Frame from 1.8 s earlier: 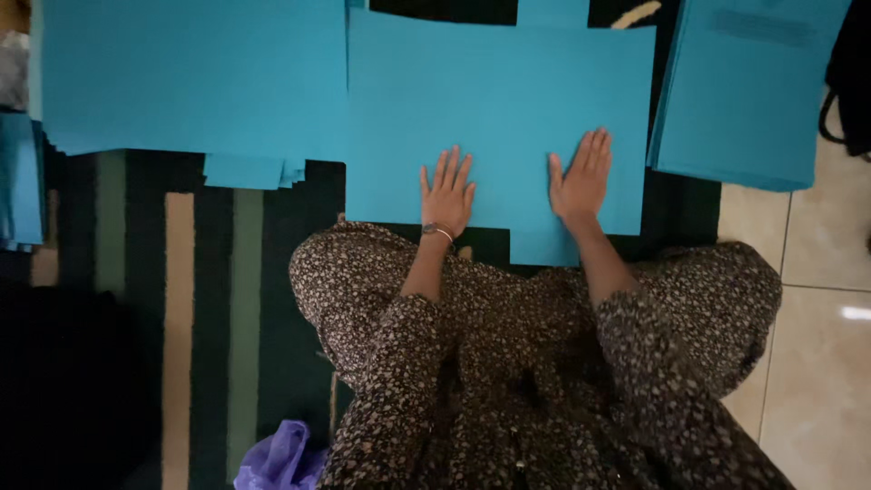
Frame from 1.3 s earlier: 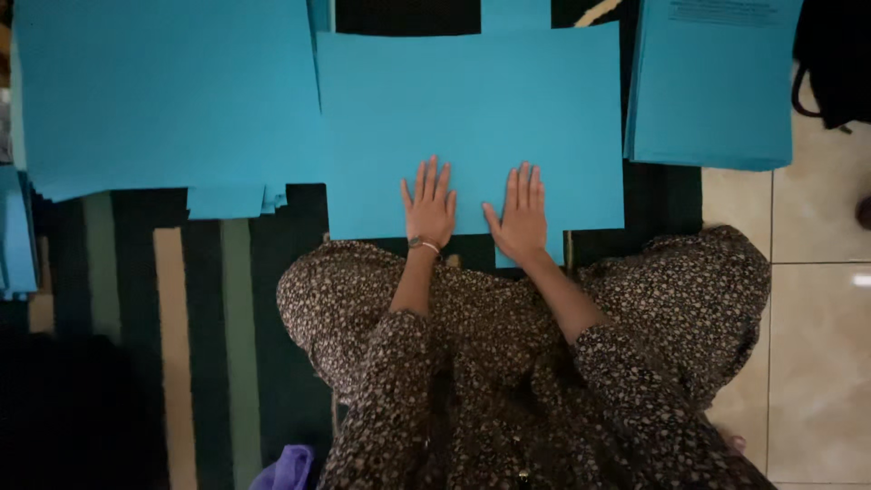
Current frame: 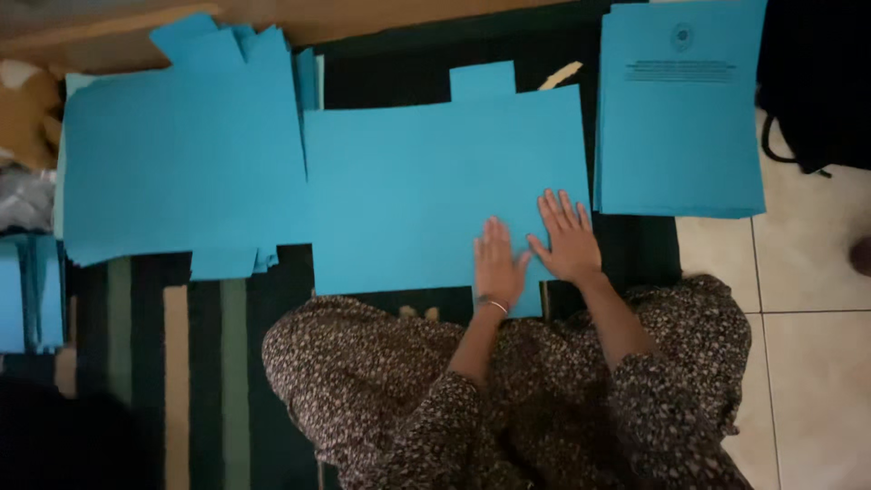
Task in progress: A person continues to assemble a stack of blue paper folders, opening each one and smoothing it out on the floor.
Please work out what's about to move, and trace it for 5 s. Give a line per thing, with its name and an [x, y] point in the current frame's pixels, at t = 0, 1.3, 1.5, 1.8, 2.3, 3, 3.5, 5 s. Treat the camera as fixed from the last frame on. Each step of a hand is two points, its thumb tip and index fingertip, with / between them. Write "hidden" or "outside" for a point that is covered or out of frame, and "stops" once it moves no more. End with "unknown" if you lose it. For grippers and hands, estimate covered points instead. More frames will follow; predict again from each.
blue paper folder: [449, 193] [440, 211] [438, 218] [432, 226] [479, 156] [179, 165] [155, 170] [179, 154]
blue paper folder: [680, 109] [680, 109] [680, 109] [680, 109] [680, 109] [680, 109] [680, 109] [617, 118]
left hand: [532, 254]/[504, 223] [416, 259]/[378, 236] [389, 257]/[355, 240] [419, 272]/[383, 247] [401, 253]/[365, 264] [222, 252]/[212, 251] [163, 258]/[167, 277] [449, 263]/[426, 234]
right hand: [527, 239]/[537, 199] [545, 240]/[563, 215] [560, 235]/[596, 222] [578, 240]/[587, 221] [629, 227]/[648, 209] [374, 178]/[381, 148] [305, 182]/[313, 153] [538, 196]/[543, 189]

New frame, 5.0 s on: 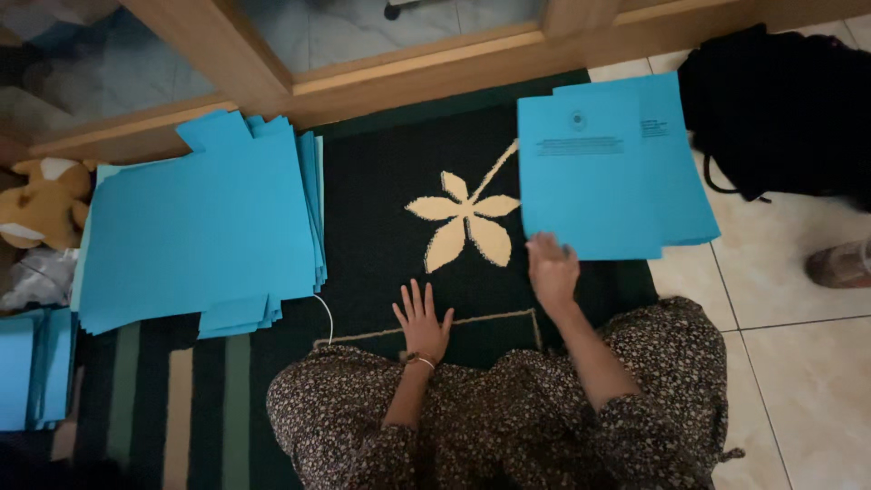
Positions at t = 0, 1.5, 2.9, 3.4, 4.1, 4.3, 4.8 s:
blue paper folder: [588, 171] [495, 229] [496, 233] stops
left hand: [452, 309]/[428, 284] [483, 309]/[458, 283] [484, 311]/[459, 286] [463, 208]/[439, 190] [475, 259]/[453, 237] [480, 302]/[458, 278] [466, 228]/[444, 204]
right hand: [527, 241]/[531, 235] [514, 260]/[528, 233] [506, 263]/[527, 236] stops

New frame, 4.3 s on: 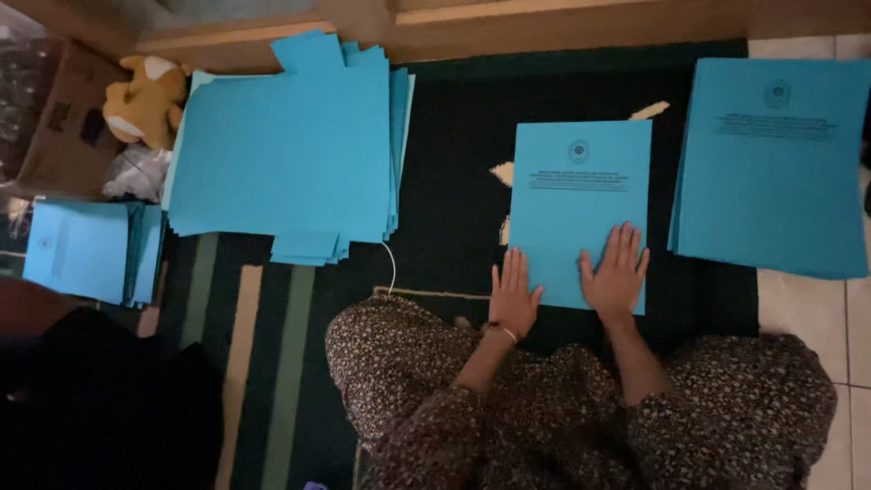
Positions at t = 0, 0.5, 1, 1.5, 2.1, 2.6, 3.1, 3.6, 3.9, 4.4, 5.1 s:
blue paper folder: [578, 214] [577, 214] [575, 211] [577, 216] [569, 217] [519, 220] [516, 220] [510, 220] [508, 218] [509, 212] [510, 211]
left hand: [544, 284]/[525, 254] [544, 202]/[526, 171] [552, 165]/[533, 137] [547, 288]/[532, 255] [579, 314]/[567, 260] [460, 271]/[423, 269] [536, 285]/[515, 251] [539, 175]/[524, 146] [536, 160]/[521, 134] [519, 290]/[504, 256] [533, 166]/[521, 138]
right hand: [583, 253]/[616, 227] [583, 253]/[615, 226] [579, 249]/[613, 222] [583, 254]/[613, 229] [620, 259]/[632, 240] [613, 264]/[614, 256] [582, 259]/[599, 232] [578, 259]/[601, 228] [575, 258]/[598, 227] [577, 252]/[595, 223] [570, 251]/[589, 218]

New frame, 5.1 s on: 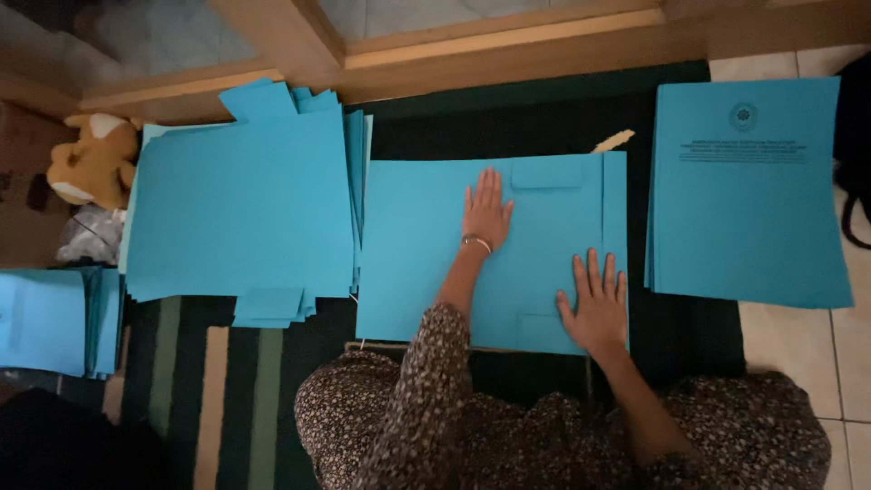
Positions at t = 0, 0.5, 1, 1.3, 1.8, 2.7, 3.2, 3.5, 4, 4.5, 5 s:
left hand: [513, 202]/[498, 173] [515, 280]/[498, 250] [511, 287]/[493, 256] [516, 203]/[497, 178] [505, 248]/[490, 220] [501, 320]/[476, 287] stops
right hand: [559, 294]/[575, 257] [563, 297]/[579, 260] [565, 299]/[581, 262] [562, 297]/[579, 260] [564, 300]/[578, 264] [497, 199]/[516, 159] [512, 165]/[546, 135] [499, 211]/[520, 164] [506, 163]/[534, 121] [493, 188]/[507, 140] [503, 198]/[533, 163]

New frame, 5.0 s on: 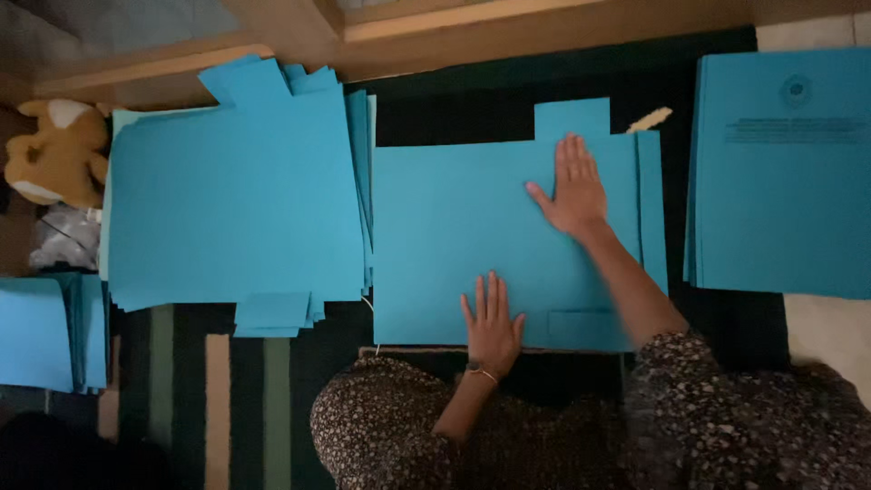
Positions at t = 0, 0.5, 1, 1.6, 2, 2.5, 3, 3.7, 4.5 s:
blue paper folder: [514, 242] [517, 242] [531, 243] stops
right hand: [526, 185]/[559, 144] [543, 161]/[579, 129] [598, 220]/[651, 199] [611, 194]/[642, 160] [625, 288]/[638, 257] [609, 221]/[643, 184] [617, 188]/[643, 152] [612, 281]/[642, 244] [618, 193]/[644, 152]

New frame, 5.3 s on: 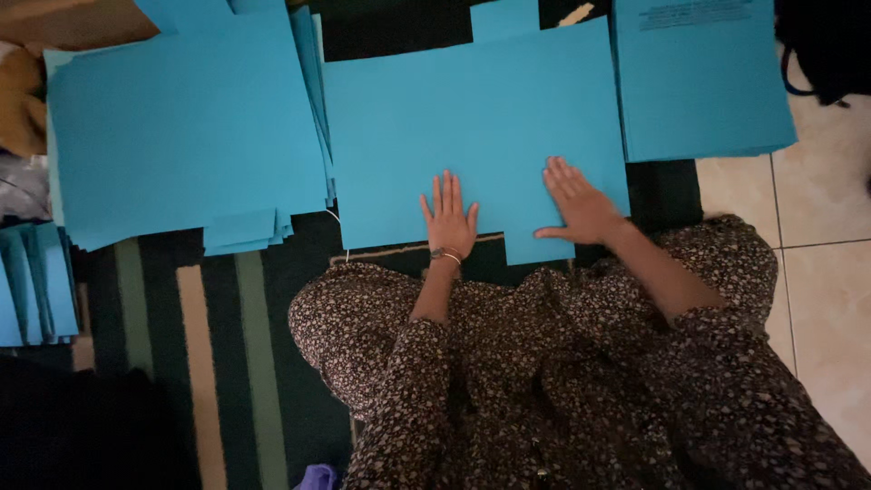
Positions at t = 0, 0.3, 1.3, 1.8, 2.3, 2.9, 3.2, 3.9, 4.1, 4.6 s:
blue paper folder: [476, 139] [477, 136] [479, 137] [480, 137] [486, 139] [487, 142] [489, 139] [476, 151] [480, 150] [509, 82]
left hand: [477, 204]/[456, 176] [476, 204]/[456, 174] [478, 205]/[457, 177] [510, 201]/[478, 178] [542, 167]/[515, 140] [486, 116]/[461, 94] [495, 190]/[471, 165] [490, 255]/[465, 226] [485, 248]/[465, 222] [455, 202]/[449, 186]
right hand: [535, 239]/[541, 171] [475, 225]/[494, 181] [500, 178]/[527, 142] [575, 153]/[592, 122] [579, 155]/[596, 122] [580, 155]/[596, 122] [580, 155]/[596, 123] [616, 182]/[624, 178] [626, 182]/[638, 164] [682, 172]/[696, 151]

